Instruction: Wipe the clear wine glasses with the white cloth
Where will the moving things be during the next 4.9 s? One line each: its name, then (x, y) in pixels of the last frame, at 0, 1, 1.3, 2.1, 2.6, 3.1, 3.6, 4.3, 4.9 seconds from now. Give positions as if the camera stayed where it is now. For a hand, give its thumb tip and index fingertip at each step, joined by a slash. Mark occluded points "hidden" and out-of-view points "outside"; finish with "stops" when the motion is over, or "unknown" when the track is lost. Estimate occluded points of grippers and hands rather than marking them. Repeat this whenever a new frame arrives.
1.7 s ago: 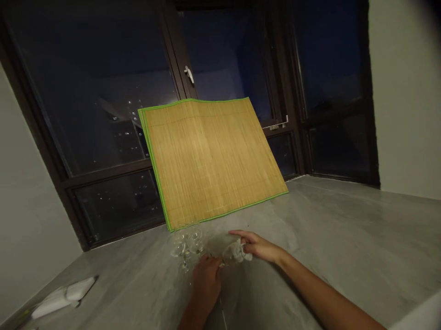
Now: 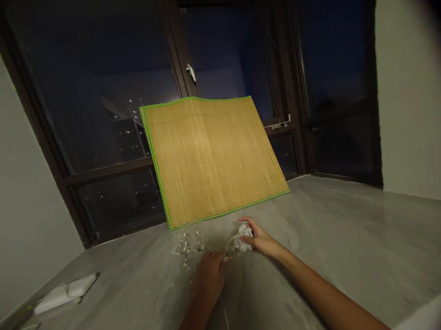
white cloth: (245, 236) (239, 241) (240, 242) (241, 240) (238, 235) (232, 259) (239, 267) (241, 271) (240, 278)
clear wine glass: (234, 246) (232, 246) (232, 245) (233, 245) (222, 241) (223, 240) (232, 236) (249, 225) (243, 229)
left hand: (222, 260)/(227, 254) (219, 262)/(225, 254) (219, 260)/(223, 252) (225, 260)/(231, 258) (220, 250)/(223, 253) (223, 251)/(225, 247) (231, 255)/(231, 256) (230, 268)/(229, 278) (209, 252)/(212, 257)
right hand: (239, 237)/(239, 221) (244, 242)/(233, 227) (247, 250)/(232, 226) (244, 235)/(236, 226) (240, 234)/(239, 223) (228, 260)/(225, 233) (231, 236)/(237, 216) (246, 219)/(258, 205) (240, 228)/(249, 211)

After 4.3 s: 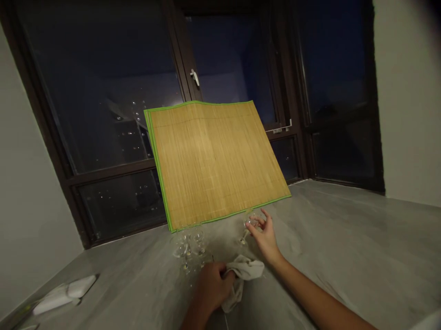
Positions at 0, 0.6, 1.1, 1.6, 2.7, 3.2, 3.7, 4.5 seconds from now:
white cloth: (242, 276) (241, 283) (241, 283) (241, 283) (241, 283) (239, 290) (229, 265) (232, 248)
clear wine glass: (251, 228) (245, 233) (237, 233) (236, 233) (240, 226) stops
clear wine glass: hidden hidden hidden (194, 247) (199, 247) (201, 244) (204, 247) (220, 248)
left hand: (232, 272)/(230, 283) (210, 255)/(214, 260) unknown
right hand: (247, 222)/(260, 209) (242, 232)/(250, 214) (240, 238)/(244, 225) (240, 244)/(241, 230) (239, 245)/(242, 243) (235, 289)/(223, 260) (238, 268)/(223, 246) (239, 256)/(228, 232)

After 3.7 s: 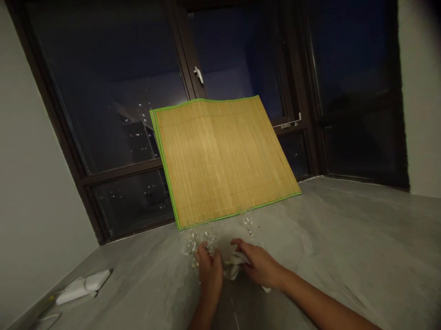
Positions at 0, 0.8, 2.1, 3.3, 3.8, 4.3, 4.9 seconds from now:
white cloth: (238, 264) (240, 247) (245, 249) (246, 230) (253, 294) stops
clear wine glass: (212, 245) (229, 246) (232, 248) (210, 244) (225, 247) (252, 233) (256, 231)
left hand: (215, 248)/(209, 243) (227, 258)/(222, 241) (231, 256)/(225, 242) (211, 240)/(214, 247) (219, 244)/(217, 239) (225, 251)/(224, 239) unknown
right hand: (248, 266)/(231, 244) (248, 254)/(236, 230) (244, 249)/(239, 230) (250, 233)/(248, 217) (241, 253)/(240, 221) (249, 229)/(258, 212) (253, 225)/(263, 211)

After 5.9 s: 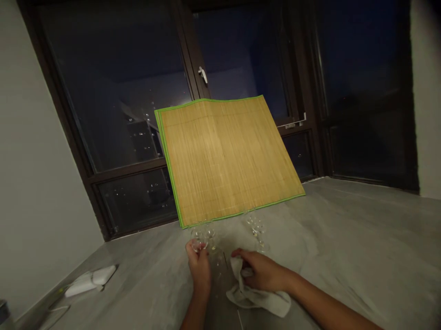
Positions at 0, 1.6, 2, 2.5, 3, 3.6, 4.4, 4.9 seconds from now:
white cloth: (254, 293) (239, 262) (243, 250) (243, 251) (241, 250) (232, 248) (223, 248) (220, 242)
clear wine glass: (198, 240) hidden (233, 251) (234, 251) (234, 250) (225, 248) (211, 252) (212, 245)
right hand: (249, 282)/(231, 257) (245, 274)/(235, 233) (244, 256)/(241, 224) (247, 248)/(237, 230) (251, 256)/(240, 227) (248, 268)/(232, 236) (225, 246)/(224, 226) (219, 242)/(222, 224)

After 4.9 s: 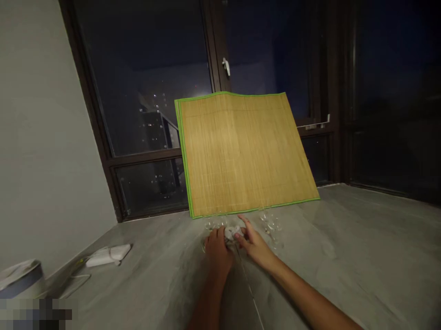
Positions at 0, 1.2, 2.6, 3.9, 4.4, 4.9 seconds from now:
white cloth: (235, 234) (238, 236) (237, 296) stops
clear wine glass: (228, 235) (204, 227) (248, 233) (249, 223) (254, 218) (254, 218)
clear wine glass: (223, 224) (223, 224) (223, 224) (223, 224) (216, 232) (225, 246)
left hand: (224, 243)/(225, 228) (207, 234)/(200, 224) (229, 246)/(231, 240) (233, 247)/(231, 245) (226, 243)/(222, 251) (223, 237)/(220, 235)
right hand: (236, 232)/(237, 216) (242, 226)/(243, 218) (244, 227)/(253, 214) (242, 245)/(243, 239) (235, 244)/(231, 243) (243, 301)/(226, 273)

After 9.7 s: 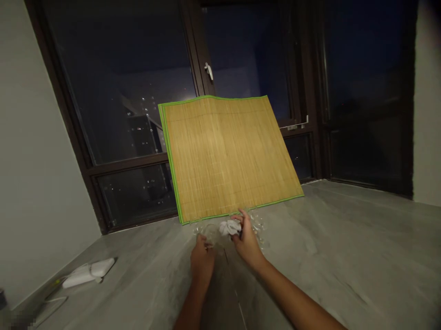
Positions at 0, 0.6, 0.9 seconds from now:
right hand: (234, 235)/(237, 211) (239, 236)/(229, 217) (231, 238)/(233, 219)

